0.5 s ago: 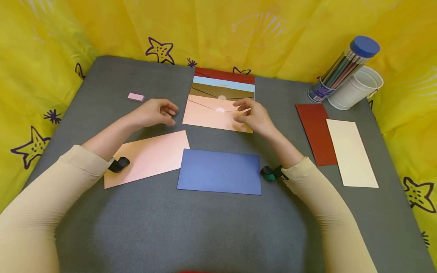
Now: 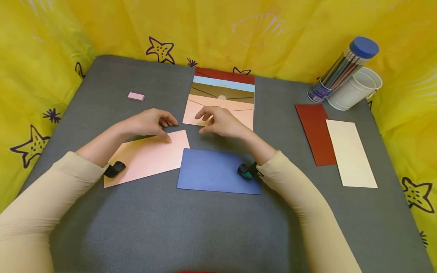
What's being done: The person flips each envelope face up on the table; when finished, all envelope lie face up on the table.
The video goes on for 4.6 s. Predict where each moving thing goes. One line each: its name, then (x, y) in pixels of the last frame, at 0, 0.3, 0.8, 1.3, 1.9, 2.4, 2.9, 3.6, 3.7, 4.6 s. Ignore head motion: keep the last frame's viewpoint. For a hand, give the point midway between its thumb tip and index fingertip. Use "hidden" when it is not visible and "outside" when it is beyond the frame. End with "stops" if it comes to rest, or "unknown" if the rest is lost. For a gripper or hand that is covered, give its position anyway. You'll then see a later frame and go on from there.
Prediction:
pink envelope: (149, 158) (149, 158) (149, 158) (150, 156) (156, 136) (180, 117) (206, 105) (222, 99) (223, 99) (222, 114)
left hand: (171, 132) (168, 137) (167, 138) (166, 137) (162, 120) (151, 111) (165, 109) (179, 98) (180, 98) (183, 104)
right hand: (195, 125) (182, 132) (181, 137) (181, 135) (189, 122) (214, 107) (241, 101) (258, 101) (260, 101) (257, 111)

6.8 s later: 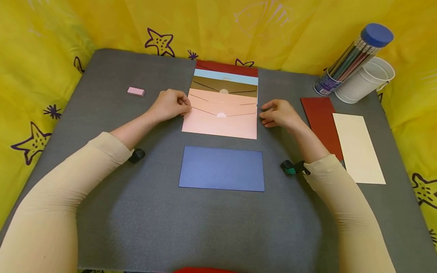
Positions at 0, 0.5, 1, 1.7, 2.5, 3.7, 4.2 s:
dark blue envelope: (222, 168) (222, 168) (222, 168) (222, 169) (223, 161) (237, 121) (239, 105)
left hand: (187, 107) (212, 127) (222, 151) (215, 156) (216, 147) (199, 110) (197, 101)
right hand: (259, 112) (259, 121) (249, 145) (252, 156) (255, 150) (273, 117) (277, 105)

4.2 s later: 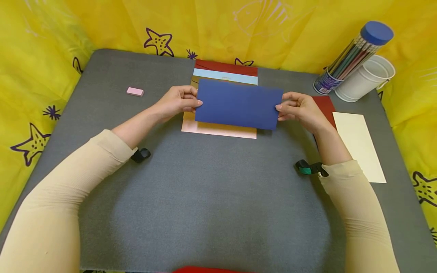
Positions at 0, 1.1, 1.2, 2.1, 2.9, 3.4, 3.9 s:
dark blue envelope: (238, 105) (235, 99) (235, 100) (234, 106) (226, 119) (222, 130) (218, 135)
left hand: (197, 101) (193, 94) (192, 94) (191, 91) (186, 99) (182, 110) (181, 116)
right hand: (276, 104) (274, 105) (274, 105) (273, 100) (263, 109) (257, 116) (253, 122)

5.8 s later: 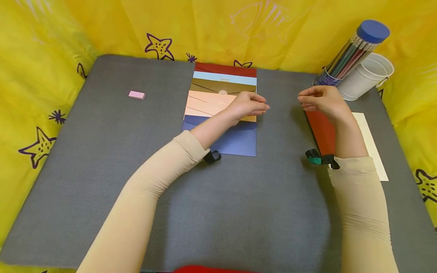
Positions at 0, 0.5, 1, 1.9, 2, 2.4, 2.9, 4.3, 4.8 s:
red envelope: (323, 130) (323, 130) (321, 126) (322, 129) (322, 128) (319, 129) (315, 123) (252, 82) (246, 85)
left hand: (265, 104) (310, 117) (317, 120) (310, 115) unknown
right hand: (298, 96) (331, 97) (330, 103) (324, 102) (320, 102) (317, 98) (310, 94) (287, 103) (283, 101)

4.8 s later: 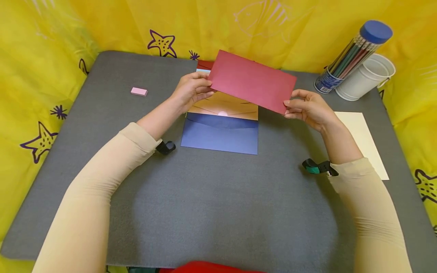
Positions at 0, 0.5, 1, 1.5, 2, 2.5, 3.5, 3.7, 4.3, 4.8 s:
red envelope: (252, 82) (251, 83) (246, 96) (240, 105) (234, 116) (224, 138) (220, 148) stops
left hand: (210, 79) (203, 85) (201, 88) (198, 88) (197, 98) (184, 118) (181, 127) (181, 127) (199, 114) (261, 112)
right hand: (286, 100) (285, 100) (281, 95) (278, 98) (269, 104) (260, 125) (257, 139) (257, 138) (263, 134) (295, 119)

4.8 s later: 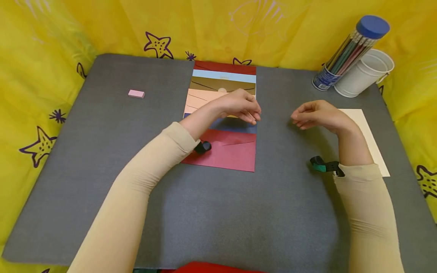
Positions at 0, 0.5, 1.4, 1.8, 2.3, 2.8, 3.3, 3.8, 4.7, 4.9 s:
cream envelope: (369, 140) (369, 140) (350, 131) (341, 127) (314, 126) (302, 114) (271, 92) (249, 92) (235, 103) (235, 108)
left hand: (257, 111) (285, 122) (295, 131) (295, 121) (292, 113) (279, 102) (244, 83) (223, 83) (203, 93) (201, 95)
right hand: (292, 117) (350, 113) unknown

